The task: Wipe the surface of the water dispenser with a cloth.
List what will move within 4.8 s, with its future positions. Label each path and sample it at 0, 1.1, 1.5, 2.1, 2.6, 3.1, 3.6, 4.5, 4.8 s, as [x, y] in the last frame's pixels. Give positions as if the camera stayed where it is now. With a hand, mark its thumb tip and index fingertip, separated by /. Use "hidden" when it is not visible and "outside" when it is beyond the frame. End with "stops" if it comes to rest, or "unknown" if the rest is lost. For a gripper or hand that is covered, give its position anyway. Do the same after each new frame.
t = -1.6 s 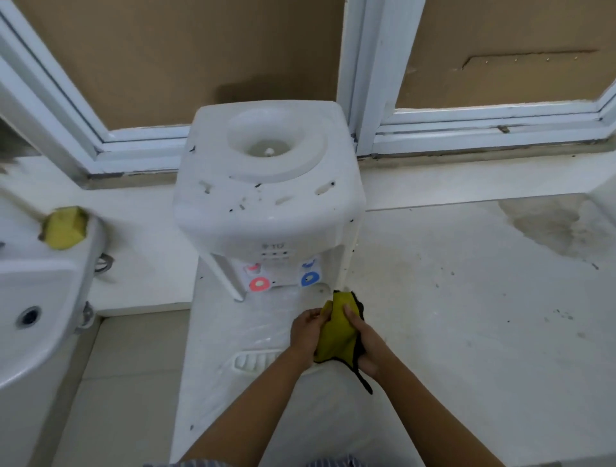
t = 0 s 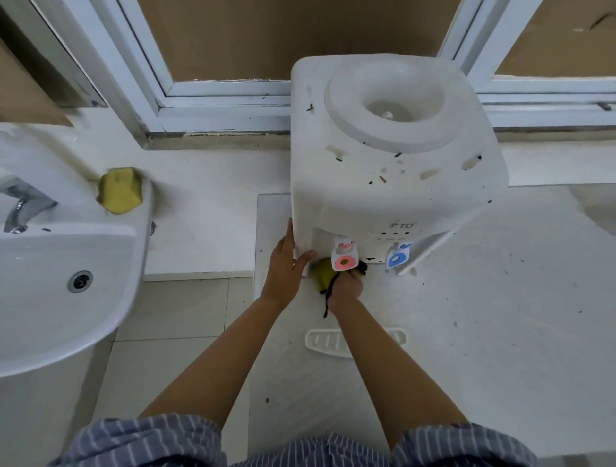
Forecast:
yellow cloth with black trim: [325, 275] [341, 279] [349, 276] [362, 272] [318, 275] [362, 270] [316, 279] [316, 276] [365, 271]
right hand: [345, 269]/[340, 270] [361, 261]/[357, 264] unknown

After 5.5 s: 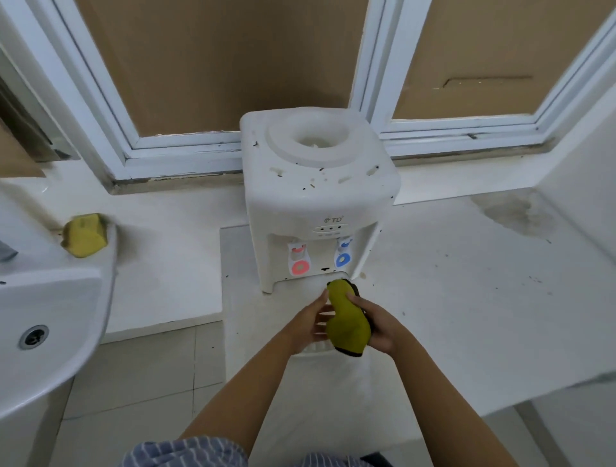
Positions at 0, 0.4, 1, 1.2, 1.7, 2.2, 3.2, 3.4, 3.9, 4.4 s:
yellow cloth with black trim: [347, 320] [393, 308] [429, 277] [426, 273] [417, 261] [400, 252] stops
white slotted drip tray: [320, 350] [320, 350] [320, 350] [320, 350] [320, 350] [320, 350] [320, 350] [324, 340] [328, 317] [314, 287]
left hand: [329, 291]/[339, 311] [382, 282]/[384, 291] [424, 257]/[407, 261] [416, 252]/[403, 255] [389, 236]/[381, 246] [383, 252]/[372, 237] [327, 315]/[327, 312] [280, 345]/[267, 342] [285, 326]/[281, 331] [282, 290]/[280, 297]
right hand: [346, 296]/[336, 301] [395, 286]/[385, 287] [434, 257]/[421, 264] [436, 253]/[425, 254] [423, 241]/[418, 242] [410, 234]/[406, 227] [373, 318]/[370, 309] [355, 351]/[350, 320] [354, 325]/[352, 299] [351, 287]/[346, 287]

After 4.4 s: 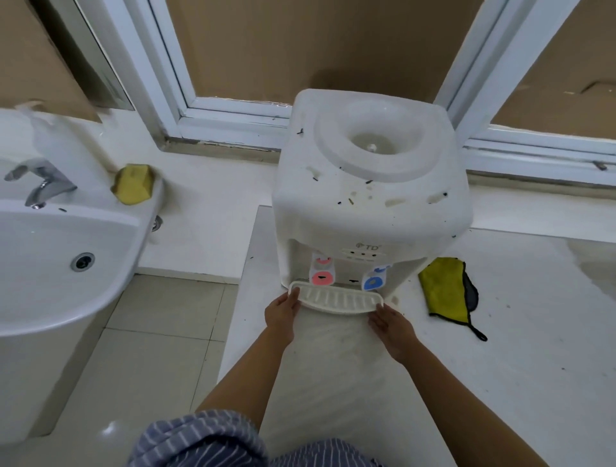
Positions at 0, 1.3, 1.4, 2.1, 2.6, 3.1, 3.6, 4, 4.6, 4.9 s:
yellow cloth with black trim: [448, 291] [448, 291] [448, 291] [448, 291] [448, 291] [447, 288] [444, 288] [450, 310] [406, 335] [405, 337]
white slotted drip tray: [336, 299] [339, 292] [339, 292] [339, 293] [317, 287] stops
left hand: [301, 291]/[299, 296] [305, 284]/[298, 290] [305, 284]/[298, 291] [307, 284]/[299, 292] [307, 302]/[308, 307] [427, 309]/[432, 313] [449, 282]/[438, 294] [455, 291]/[441, 296] [399, 302]/[400, 311] [373, 292]/[354, 284]
right hand: [377, 310]/[373, 307] [373, 300]/[375, 301] [373, 300]/[375, 301] [373, 302]/[374, 298] [393, 302]/[391, 304] [479, 304]/[476, 308] [458, 286]/[465, 290] [479, 295]/[465, 295] [437, 314]/[407, 313] [432, 310]/[404, 314]

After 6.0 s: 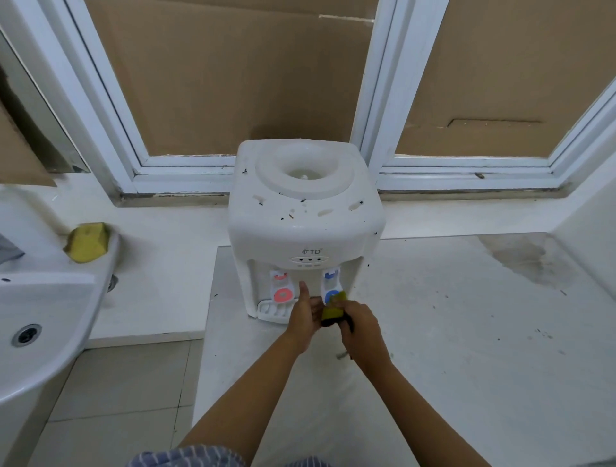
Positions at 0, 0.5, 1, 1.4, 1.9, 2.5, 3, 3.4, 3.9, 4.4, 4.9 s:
yellow cloth with black trim: [336, 312] [348, 308] [336, 300] [333, 298] [335, 283] [334, 285] [335, 290] [325, 308] [330, 313] [331, 324] [331, 329]
left hand: [304, 283]/[335, 299] [306, 282]/[326, 293] [304, 283]/[323, 296] [306, 283]/[325, 296] [305, 283]/[325, 297] [303, 281]/[325, 295] [302, 281]/[323, 296] [302, 284]/[326, 296] [302, 283]/[321, 297] stops
right hand: [343, 316]/[330, 309] [346, 298]/[345, 289] [334, 299]/[332, 288] [332, 301]/[329, 289] [336, 290]/[334, 276] [342, 285]/[331, 277] [340, 292]/[336, 273] [327, 312]/[321, 294] [332, 318]/[326, 303] [334, 319]/[328, 305] [331, 325]/[327, 315]

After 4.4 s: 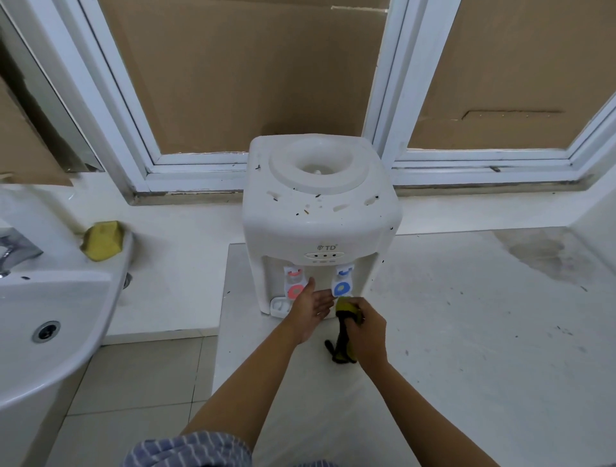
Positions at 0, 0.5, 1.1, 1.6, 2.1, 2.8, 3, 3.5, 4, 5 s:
yellow cloth with black trim: [346, 321] [345, 325] [314, 319] [285, 311] [301, 310] [298, 282] [286, 279] [291, 279] [297, 293] [307, 304]
left hand: [316, 279]/[335, 294] [317, 286]/[335, 296] [295, 293]/[295, 292] [265, 286]/[294, 293] [268, 284]/[295, 294] [270, 284]/[296, 291] [271, 283]/[297, 290] [270, 282]/[297, 291] [269, 282]/[297, 291] [263, 283]/[293, 292]
right hand: [349, 315]/[343, 302] [345, 322]/[342, 311] [313, 294]/[316, 296] [288, 307]/[281, 293] [299, 302]/[299, 289] [293, 281]/[293, 271] [289, 284]/[287, 260] [297, 282]/[292, 258] [309, 281]/[302, 265] [312, 305]/[308, 280]

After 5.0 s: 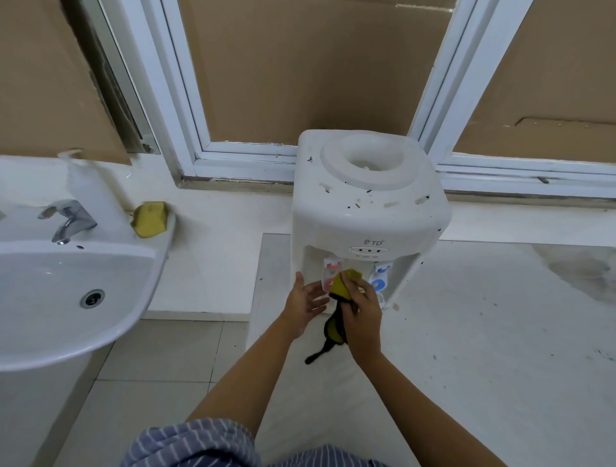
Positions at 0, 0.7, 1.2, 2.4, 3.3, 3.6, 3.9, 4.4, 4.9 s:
yellow cloth with black trim: [343, 297] [326, 338] [319, 314] [329, 311] [336, 280] [329, 279] [327, 276] [325, 312] [374, 301]
left hand: [300, 272]/[327, 284] [340, 319]/[339, 331] [313, 293]/[310, 301] [318, 281]/[328, 292] [343, 270]/[340, 269] [325, 270]/[325, 264] [324, 280]/[324, 273] [311, 292]/[317, 297] [369, 286]/[373, 282]
right hand: [347, 299]/[345, 274] [337, 308]/[333, 310] [350, 293]/[348, 285] [347, 285]/[340, 284] [363, 304]/[351, 300] [370, 307]/[355, 304] [366, 306]/[351, 303] [380, 308]/[365, 305] [404, 307]/[390, 298]

